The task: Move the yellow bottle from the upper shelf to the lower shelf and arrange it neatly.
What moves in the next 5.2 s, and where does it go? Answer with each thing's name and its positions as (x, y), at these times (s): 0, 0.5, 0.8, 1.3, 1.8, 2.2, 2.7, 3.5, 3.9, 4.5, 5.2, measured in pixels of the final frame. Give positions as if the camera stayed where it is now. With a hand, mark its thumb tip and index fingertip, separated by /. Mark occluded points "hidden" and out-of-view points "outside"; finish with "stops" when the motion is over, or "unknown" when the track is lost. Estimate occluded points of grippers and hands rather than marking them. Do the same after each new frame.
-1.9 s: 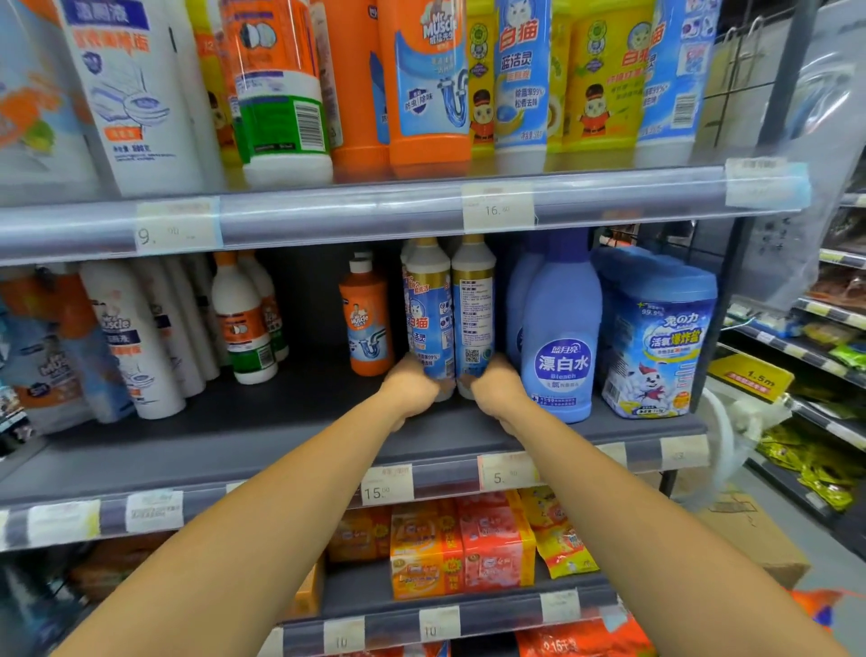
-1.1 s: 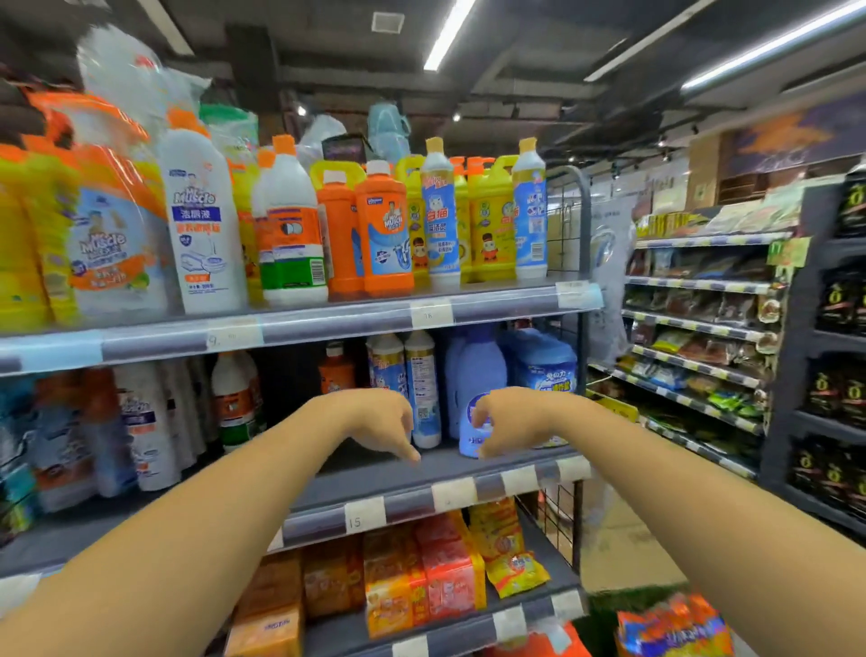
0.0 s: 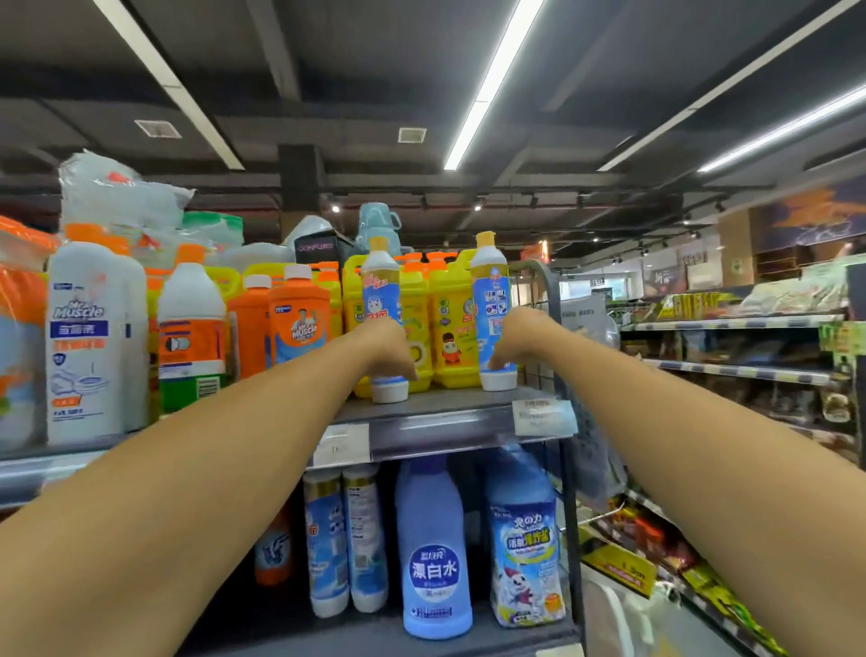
blue-label bottle with yellow cap: (383, 318) (383, 321) (387, 312) (376, 291) (221, 522) outside (230, 601) (283, 556) stops
blue-label bottle with yellow cap: (492, 310) (491, 311) (490, 302) (481, 247) (382, 472) outside (369, 572) (361, 540) (356, 537) stops
left hand: (417, 369)/(390, 357) (413, 330)/(377, 321) (416, 323)/(385, 311) (412, 329)/(378, 296) (250, 601)/(233, 512) outside (261, 640)/(231, 591) (303, 585)/(286, 549) (303, 580)/(285, 542) (301, 583)/(284, 547) (314, 615)/(280, 576)
right hand: (486, 361)/(506, 340) (469, 330)/(501, 314) (466, 317)/(492, 303) (435, 293)/(475, 261) (304, 551)/(367, 478) outside (320, 622)/(369, 572) (333, 575)/(368, 537) (331, 568)/(366, 540) (321, 610)/(377, 585) (336, 620)/(375, 571)

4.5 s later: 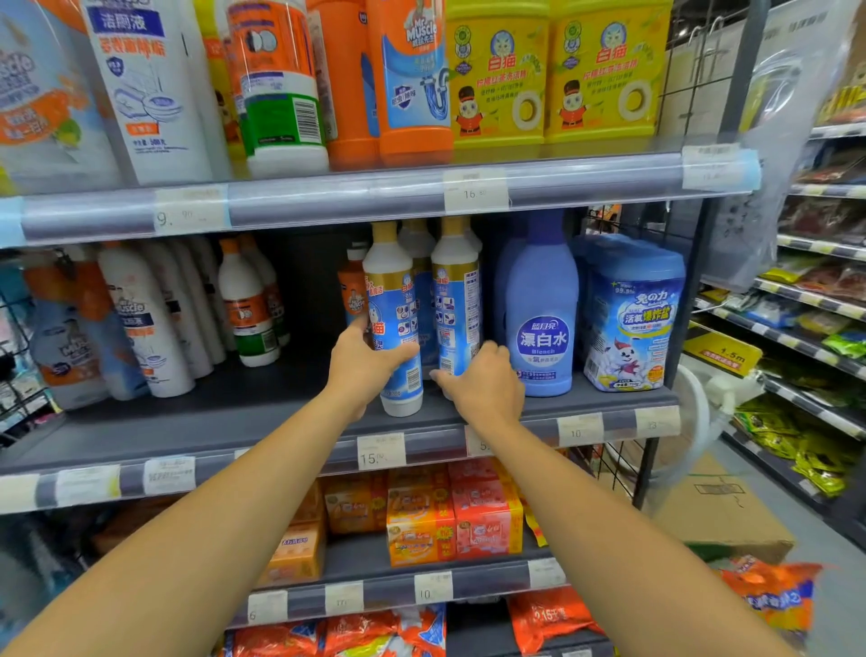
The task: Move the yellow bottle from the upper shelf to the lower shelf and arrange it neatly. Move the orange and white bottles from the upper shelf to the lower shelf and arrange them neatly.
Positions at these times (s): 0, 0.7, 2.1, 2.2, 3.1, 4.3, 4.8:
blue-label bottle with yellow cap: (392, 318) (395, 315) (416, 309) stops
left hand: (414, 345)/(391, 315) (428, 371)/(389, 341) (452, 401)/(415, 358) (444, 401)/(416, 360) (450, 389)/(429, 362) (315, 500)/(323, 447) (303, 379)/(304, 334)
right hand: (430, 370)/(478, 355) (445, 378)/(476, 343) (450, 376)/(491, 348) (453, 377)/(490, 348) (460, 380)/(484, 359) (400, 469)/(401, 410) (418, 369)/(407, 311)

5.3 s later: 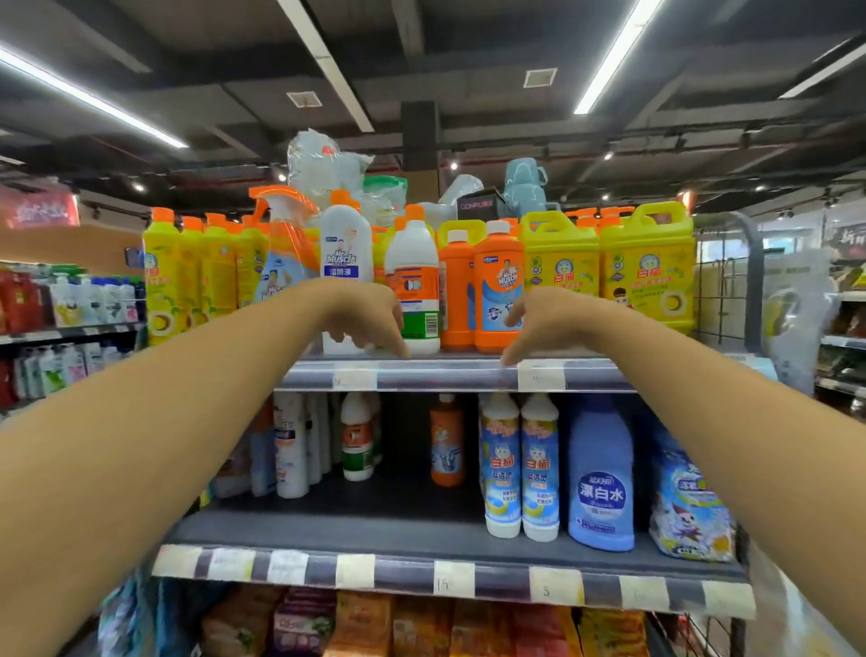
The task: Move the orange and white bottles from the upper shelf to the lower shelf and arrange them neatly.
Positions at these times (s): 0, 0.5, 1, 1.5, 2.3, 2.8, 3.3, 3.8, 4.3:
white bottle with orange and green label: (413, 282) (419, 280) (417, 261) (424, 287) (344, 556) (315, 517) (311, 475) (318, 449) (336, 437)
orange bottle with white cap: (499, 287) (500, 288) (506, 267) (525, 293) (457, 555) (409, 506) (425, 460) (438, 450) (438, 452)
left hand: (413, 353)/(399, 335) (446, 303)/(411, 282) (447, 289)/(424, 273) (459, 338)/(421, 293) (377, 614)/(348, 559) (334, 551)/(322, 515) (331, 498)/(318, 478) (335, 474)/(321, 455) (356, 460)/(341, 441)
right hand: (497, 357)/(510, 328) (468, 307)/(518, 297) (470, 286)/(511, 276) (481, 326)/(516, 297) (421, 585)/(458, 537) (387, 518)/(422, 499) (408, 475)/(439, 465) (419, 466)/(454, 453) (415, 525)/(446, 517)

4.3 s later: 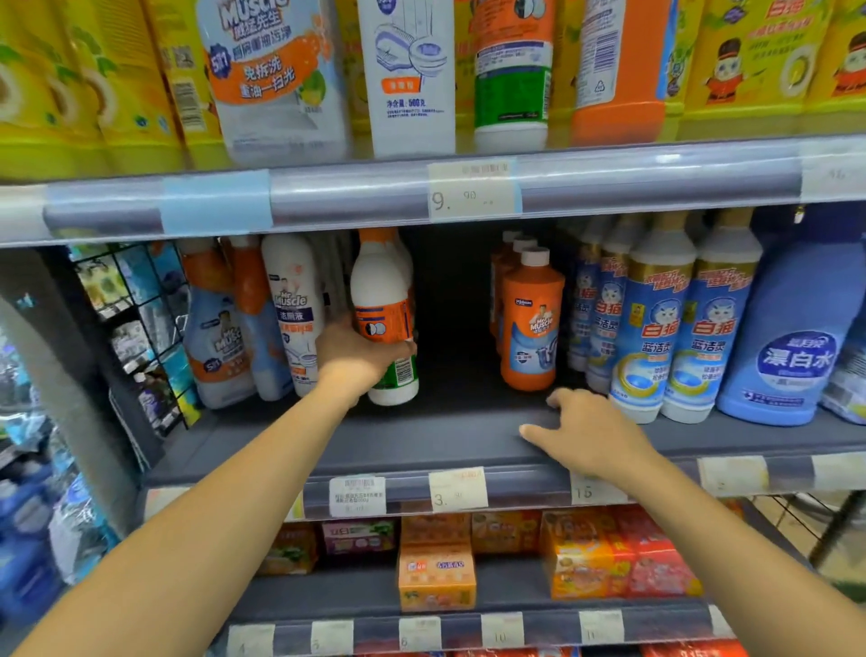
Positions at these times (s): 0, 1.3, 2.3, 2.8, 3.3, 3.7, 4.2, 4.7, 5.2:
white bottle with orange and green label: (384, 316) (382, 310) (402, 293) stops
white bottle with orange and green label: (513, 47) (513, 47) (513, 47) (513, 14) (500, 29) (520, 1) outside (732, 210) (483, 445)
orange bottle with white cap: (624, 45) (624, 45) (624, 45) (618, 33) (603, 46) (622, 26) outside outside (687, 414)
left hand: (416, 346)/(384, 321) (418, 367)/(389, 353) (666, 177)/(620, 153) (569, 39)/outside (561, 80)/(474, 16) (585, 52)/(508, 1) outside outside/(769, 229) (581, 539)/(501, 452)
right hand: (521, 424)/(550, 406) (534, 425)/(546, 423) (682, 223)/(663, 190) (612, 26)/outside (570, 50)/(625, 22) (590, 25)/(651, 2) outside outside (706, 481)/(694, 395)

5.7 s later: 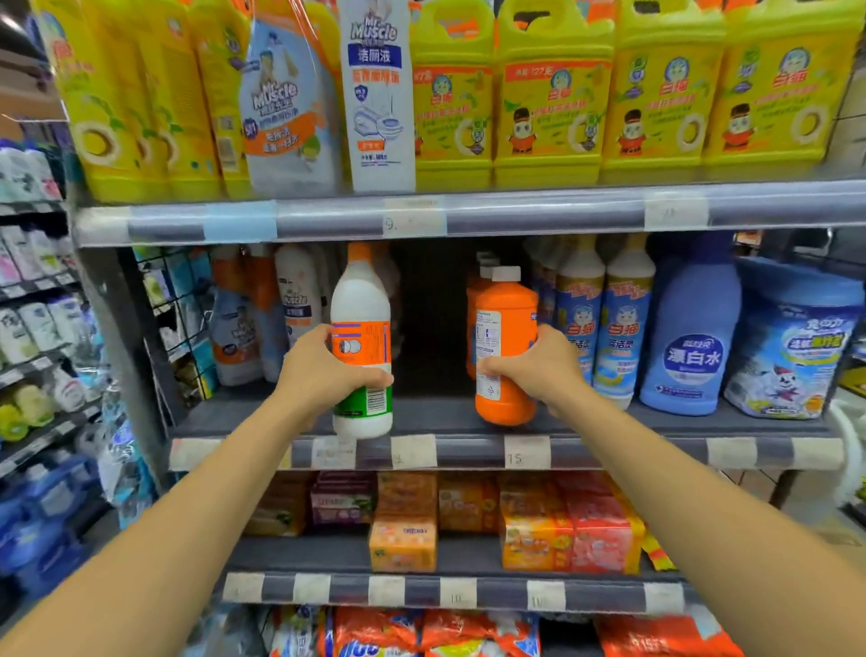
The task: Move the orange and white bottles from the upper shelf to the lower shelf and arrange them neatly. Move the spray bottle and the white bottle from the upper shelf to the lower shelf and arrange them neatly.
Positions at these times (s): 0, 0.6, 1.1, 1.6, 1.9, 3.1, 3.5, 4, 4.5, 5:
white bottle with orange and green label: (361, 341) (354, 325) (360, 330) (359, 328) (355, 328) (358, 326) (355, 328) stops
left hand: (390, 379)/(361, 341) (381, 362)/(354, 332) (388, 363)/(354, 329) (388, 378)/(360, 347) (380, 379)/(353, 356) (384, 394)/(358, 367) (380, 389)/(363, 375) (390, 453)/(377, 407) (320, 446)/(299, 393) (270, 264)/(257, 240)
right hand: (476, 364)/(511, 335) (468, 360)/(508, 334) (474, 387)/(507, 350) (473, 390)/(505, 355) (473, 388)/(506, 355) (460, 387)/(514, 362) (465, 391)/(503, 374) (450, 447)/(461, 408) (395, 436)/(417, 377) (342, 241)/(379, 214)

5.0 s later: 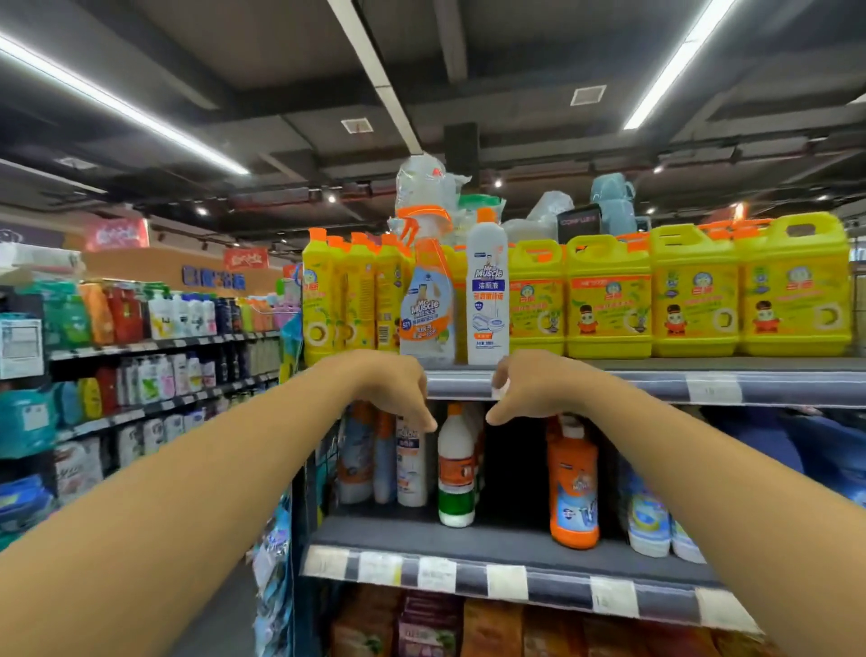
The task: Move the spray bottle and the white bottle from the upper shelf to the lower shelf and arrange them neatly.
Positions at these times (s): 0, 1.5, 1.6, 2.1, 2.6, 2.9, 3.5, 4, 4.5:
spray bottle with orange trigger: (426, 287) (447, 288) (445, 279) (452, 228) (410, 307) (399, 448) (351, 596) (343, 568) (346, 542)
tall white toilet cleaner bottle: (487, 286) (499, 289) (498, 284) (524, 228) (574, 309) (572, 446) (492, 598) (423, 537) (410, 456)
left hand: (438, 423)/(421, 402) (463, 325)/(407, 291) (463, 318)/(405, 280) (476, 286)/(416, 235) (451, 400)/(391, 325) (455, 552)/(381, 450) outside/(336, 604) (360, 631)/(322, 558) (345, 592)/(316, 531)
right hand: (484, 412)/(500, 391) (459, 319)/(501, 306) (459, 315)/(497, 303) (476, 274)/(514, 261) (526, 383)/(557, 361) (531, 533)/(564, 489) outside/(487, 627) (383, 574)/(415, 558) (372, 488)/(410, 479)

